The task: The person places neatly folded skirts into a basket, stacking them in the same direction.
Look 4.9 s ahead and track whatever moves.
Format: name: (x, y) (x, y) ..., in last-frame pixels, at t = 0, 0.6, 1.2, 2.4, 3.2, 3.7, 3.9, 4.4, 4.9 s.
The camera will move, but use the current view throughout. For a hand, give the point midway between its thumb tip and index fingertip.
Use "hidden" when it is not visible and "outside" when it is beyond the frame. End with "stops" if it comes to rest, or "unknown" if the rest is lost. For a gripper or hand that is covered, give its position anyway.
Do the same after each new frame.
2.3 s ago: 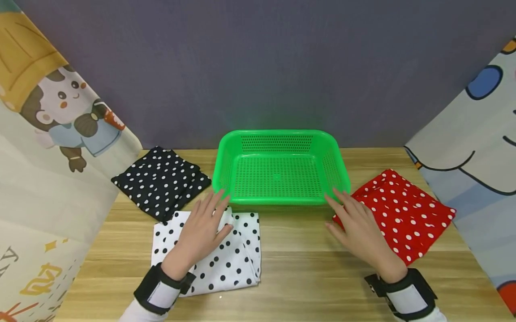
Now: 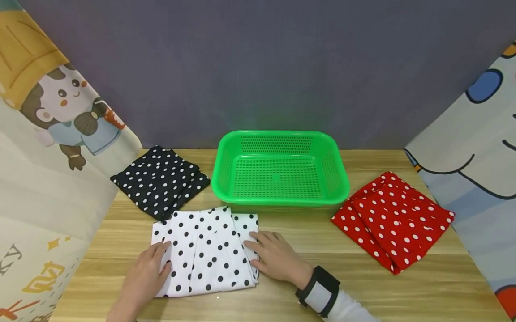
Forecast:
white skirt with black polka dots: (206, 254) (222, 257) (244, 257) (279, 256) stops
left hand: (169, 255) (184, 257) (207, 257) (242, 254) (240, 243) (237, 243) (237, 244) (238, 244) (239, 248)
right hand: (249, 254) (266, 253) (288, 254) (320, 251) (329, 243) (330, 239) (329, 241) (323, 242) (326, 245)

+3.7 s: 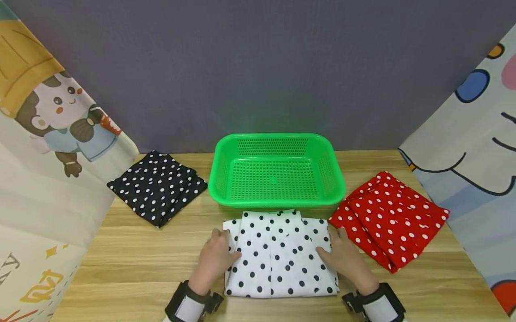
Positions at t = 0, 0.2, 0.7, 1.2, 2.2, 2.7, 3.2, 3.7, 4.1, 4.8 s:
white skirt with black polka dots: (280, 256) (280, 256) (279, 256) (280, 259) (280, 245) (279, 224) (279, 205) (279, 188) (279, 177) (278, 161)
left hand: (235, 246) (236, 246) (236, 247) (237, 251) (237, 242) (236, 220) (238, 200) (239, 180) (239, 167) (241, 153)
right hand: (328, 240) (327, 241) (321, 242) (324, 245) (331, 241) (328, 217) (326, 198) (324, 179) (322, 166) (321, 149)

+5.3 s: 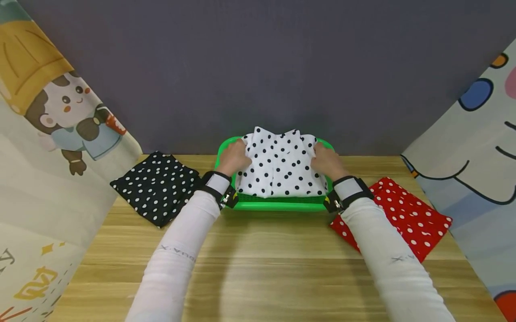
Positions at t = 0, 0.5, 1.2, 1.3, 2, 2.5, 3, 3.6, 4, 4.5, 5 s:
white skirt with black polka dots: (281, 165) (278, 166) (278, 176) (278, 176) (278, 179) stops
left hand: (246, 155) (245, 153) (247, 161) (248, 161) (249, 164) (250, 168) (248, 173) (245, 179) (240, 193) (237, 207) (241, 226)
right hand: (319, 153) (314, 159) (312, 170) (311, 171) (306, 172) (307, 172) (305, 170) (318, 176) (328, 190) (355, 214) (383, 232)

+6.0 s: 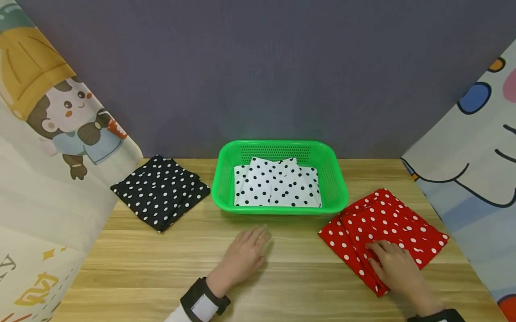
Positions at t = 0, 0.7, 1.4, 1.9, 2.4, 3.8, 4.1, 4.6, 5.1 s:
red skirt with white polka dots: (383, 239) (364, 252) (340, 258) (328, 261) (306, 264) (280, 264) stops
left hand: (270, 248) (294, 257) (309, 278) (295, 277) (276, 276) (246, 261) (244, 260) (239, 247) (235, 247)
right hand: (372, 258) (349, 276) (321, 285) (335, 268) (352, 261) (323, 273) (325, 264) (323, 248) (325, 248)

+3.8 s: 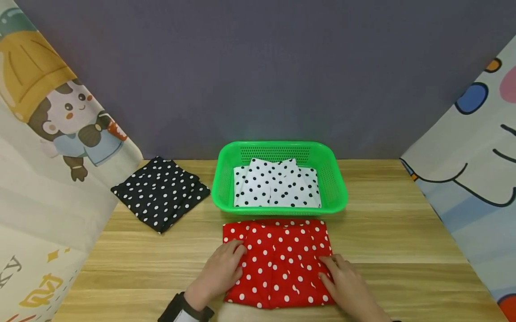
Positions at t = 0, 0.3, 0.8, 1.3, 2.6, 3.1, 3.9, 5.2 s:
red skirt with white polka dots: (280, 264) (280, 264) (280, 264) (280, 264) (280, 266) (283, 267) (286, 251) (286, 186)
left hand: (246, 262) (244, 260) (239, 248) (235, 247) (241, 252) (242, 254) (240, 242) (244, 173)
right hand: (322, 273) (325, 264) (322, 248) (324, 248) (322, 251) (328, 253) (334, 243) (331, 173)

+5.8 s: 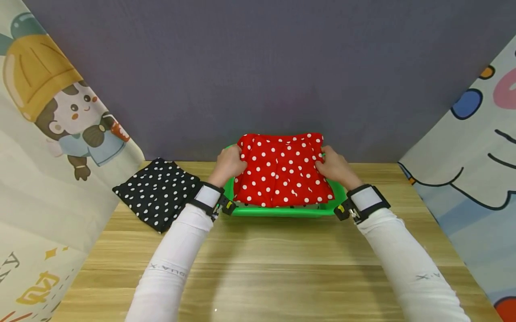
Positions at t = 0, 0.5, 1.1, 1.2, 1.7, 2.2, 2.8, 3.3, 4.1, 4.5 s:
red skirt with white polka dots: (282, 171) (280, 172) (278, 178) (278, 179) (277, 183) stops
left hand: (244, 162) (245, 163) (247, 165) (247, 166) (249, 170) (247, 174) (243, 177) (239, 179) (223, 210) (207, 212)
right hand: (322, 158) (315, 159) (310, 165) (310, 165) (309, 168) (312, 173) (314, 175) (316, 174) (320, 211) (315, 234)

